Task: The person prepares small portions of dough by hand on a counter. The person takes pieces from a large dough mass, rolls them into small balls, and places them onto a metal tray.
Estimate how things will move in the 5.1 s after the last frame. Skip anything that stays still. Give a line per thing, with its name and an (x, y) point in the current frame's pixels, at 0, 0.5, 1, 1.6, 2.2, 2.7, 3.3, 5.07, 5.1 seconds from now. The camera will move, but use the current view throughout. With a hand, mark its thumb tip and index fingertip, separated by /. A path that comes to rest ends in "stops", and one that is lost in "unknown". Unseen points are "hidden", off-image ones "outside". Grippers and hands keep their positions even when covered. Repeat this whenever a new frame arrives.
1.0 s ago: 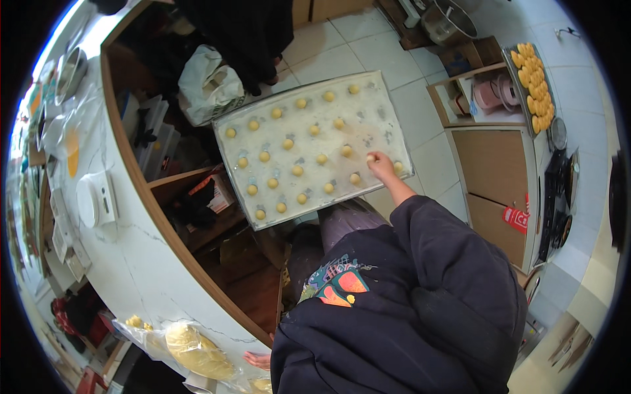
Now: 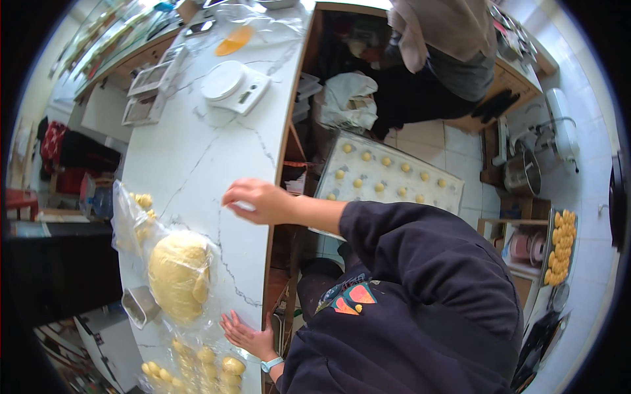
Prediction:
small yellow dough ball: (146, 201) (146, 201) (143, 203) hidden hidden hidden hidden (332, 220) (354, 220)
right hand: (237, 208)/(230, 202) (173, 222)/(157, 198) (157, 205)/(149, 199) (211, 193)/(207, 183) (232, 223)/(231, 217) (238, 196)/(237, 192) (218, 198)/(211, 192) (320, 226)/(312, 212) (343, 228)/(336, 217)

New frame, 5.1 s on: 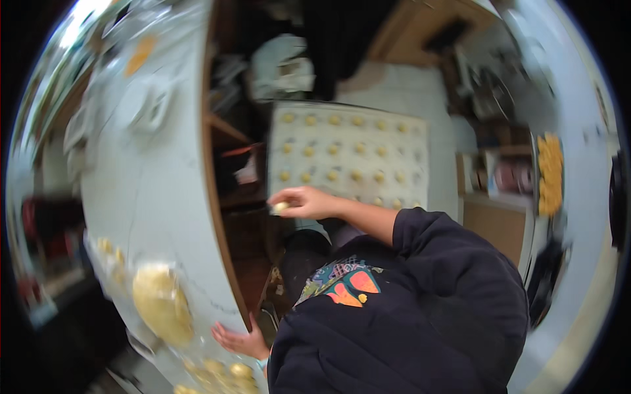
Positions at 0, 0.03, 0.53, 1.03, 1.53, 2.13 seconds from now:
small yellow dough ball: (281, 207) (310, 198) (421, 186) (422, 180) hidden hidden
right hand: (278, 212)/(265, 199) (304, 205)/(295, 196) (412, 189)/(422, 186) (349, 144)/(353, 139) (135, 233)/(128, 234) (143, 229)/(132, 223)

